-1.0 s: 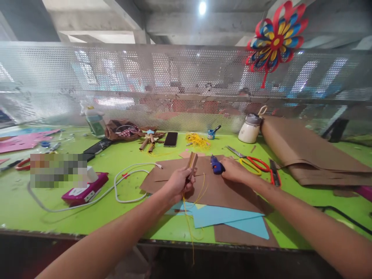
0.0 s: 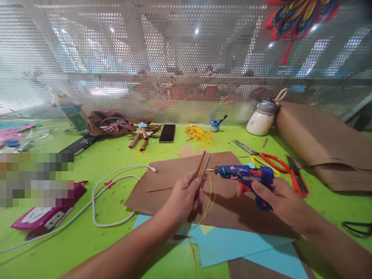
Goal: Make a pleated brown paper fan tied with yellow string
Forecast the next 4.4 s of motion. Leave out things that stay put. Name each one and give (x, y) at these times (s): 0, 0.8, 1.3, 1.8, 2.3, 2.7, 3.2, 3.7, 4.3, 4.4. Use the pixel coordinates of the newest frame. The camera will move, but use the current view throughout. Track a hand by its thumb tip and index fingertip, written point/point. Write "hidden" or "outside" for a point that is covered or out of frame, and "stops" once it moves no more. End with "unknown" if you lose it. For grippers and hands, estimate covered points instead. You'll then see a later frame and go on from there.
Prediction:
pleated brown paper fan with yellow string: (199, 176) (202, 176) (203, 175) (204, 176) (204, 176) (200, 173) (206, 176) stops
blue hot glue gun: (248, 177) (248, 175) (251, 171) (253, 168) (254, 167) (254, 171) (256, 167) (254, 171) (257, 168) (254, 171)
left hand: (204, 178)/(204, 190) (206, 180)/(205, 197) (208, 181)/(208, 196) (208, 181)/(206, 195) (207, 181)/(208, 194) (205, 177)/(208, 187) (208, 181)/(209, 199) (209, 180)/(213, 189) stops
right hand: (250, 183)/(240, 191) (249, 182)/(243, 192) (252, 178)/(246, 188) (253, 174)/(248, 185) (253, 174)/(249, 185) (254, 177)/(250, 189) (258, 173)/(252, 185) (256, 176)/(249, 188) (256, 174)/(252, 188) (254, 177)/(249, 191)

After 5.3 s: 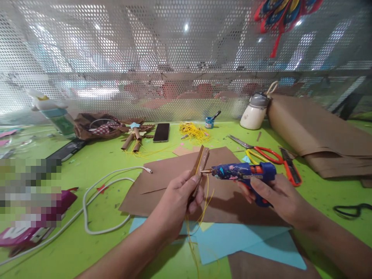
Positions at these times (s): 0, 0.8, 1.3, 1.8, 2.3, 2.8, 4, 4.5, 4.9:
pleated brown paper fan with yellow string: (198, 171) (198, 171) (200, 171) (198, 170) (200, 170) (203, 172) (204, 172) (195, 171) (183, 166)
blue hot glue gun: (247, 174) (246, 172) (250, 163) (242, 172) (247, 164) (252, 157) (255, 155) (238, 166) (217, 159)
left hand: (202, 176)/(203, 187) (203, 177)/(205, 192) (203, 177)/(210, 184) (202, 177)/(207, 189) (203, 178)/(210, 188) (206, 180)/(207, 198) (210, 181)/(213, 188) (201, 175)/(203, 179) (187, 169)/(190, 169)
right hand: (249, 181)/(249, 197) (249, 178)/(245, 193) (255, 166)/(246, 177) (247, 175)/(239, 189) (252, 166)/(239, 177) (257, 159)/(246, 168) (259, 157)/(245, 164) (234, 173)/(231, 166) (224, 163)/(223, 161)

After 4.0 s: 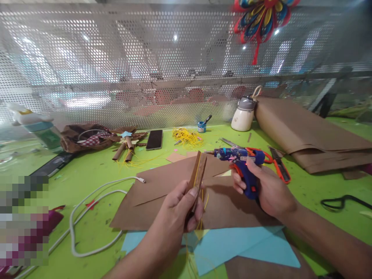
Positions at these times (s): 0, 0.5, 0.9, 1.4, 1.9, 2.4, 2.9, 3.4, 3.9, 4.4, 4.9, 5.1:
pleated brown paper fan with yellow string: (196, 179) (187, 178) (175, 175) (177, 178) (183, 177) (201, 184) (205, 182) (203, 185) stops
blue hot glue gun: (242, 159) (229, 172) (209, 167) (205, 173) (208, 179) stops
left hand: (201, 188)/(205, 195) (193, 182)/(196, 186) (180, 177)/(183, 176) (182, 180)/(187, 181) (189, 184)/(192, 184) (200, 192)/(204, 193) (207, 197)/(206, 195) (207, 188)/(205, 197) (206, 191)/(206, 201) (205, 192)/(204, 204) (203, 189)/(205, 205) (205, 190)/(207, 201)
right hand: (247, 160)/(235, 168) (227, 177)/(224, 170) (218, 167)/(217, 165) (217, 170)/(212, 168) (206, 165)/(201, 161) (198, 171)/(206, 148) (202, 174)/(203, 155) (200, 178)/(199, 164) (206, 172)/(202, 166) (210, 169)/(206, 166) (203, 181)/(202, 162) (204, 180)/(202, 163)

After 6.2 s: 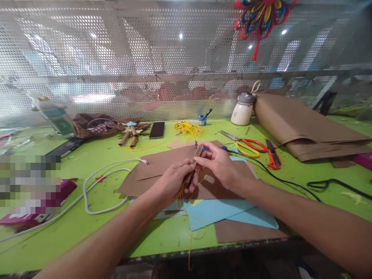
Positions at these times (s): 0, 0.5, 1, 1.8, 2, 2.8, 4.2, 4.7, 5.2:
pleated brown paper fan with yellow string: (195, 164) (195, 167) (186, 161) (182, 160) (180, 160) (177, 155) (182, 160) stops
blue hot glue gun: (205, 148) (205, 148) (205, 148) (204, 149) (205, 152) (220, 137) (213, 154) (214, 156) (213, 153)
left hand: (196, 166)/(198, 175) (199, 165)/(209, 174) (191, 157)/(194, 158) (180, 154)/(184, 156) (179, 155)/(182, 155) (177, 152)/(178, 151) (183, 157)/(183, 160) stops
right hand: (196, 159)/(197, 144) (197, 162)/(194, 145) (197, 156)/(192, 147) (210, 146)/(206, 149) (216, 155)/(208, 152) (221, 144)/(217, 147) (216, 163)/(216, 172) (216, 165)/(221, 179) (216, 161)/(221, 175)

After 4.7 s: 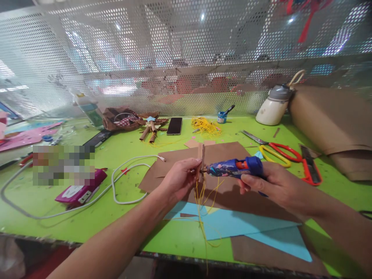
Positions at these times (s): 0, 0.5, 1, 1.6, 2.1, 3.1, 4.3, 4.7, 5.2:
right hand: (241, 178)/(244, 192) (241, 174)/(245, 188) (242, 180)/(246, 196) (243, 181)/(247, 196) (243, 186)/(248, 201) (245, 180)/(248, 195) (247, 177)/(247, 193) (243, 179)/(245, 195) (252, 179)/(251, 195)

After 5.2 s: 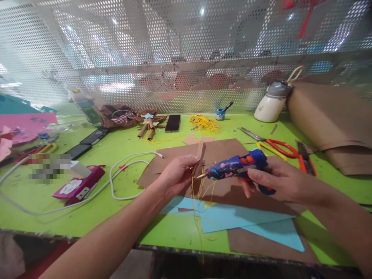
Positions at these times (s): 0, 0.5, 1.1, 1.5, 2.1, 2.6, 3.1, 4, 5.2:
blue hot glue gun: (241, 167) (228, 145) (230, 148) stops
left hand: (199, 160)/(201, 160) (201, 159)/(199, 163) (205, 160)/(203, 160) (206, 158)/(204, 159) (205, 161)/(202, 166) (206, 161)/(202, 166) (201, 163)/(202, 163) (213, 167)/(208, 162) (202, 155)/(201, 158)
right hand: (247, 173)/(246, 189) (233, 151)/(229, 145) (201, 168)/(204, 151) (205, 171)/(205, 152) (206, 176)/(202, 157) (206, 178)/(202, 158) (207, 179)/(201, 160) (209, 174)/(205, 153) (206, 182)/(204, 158)

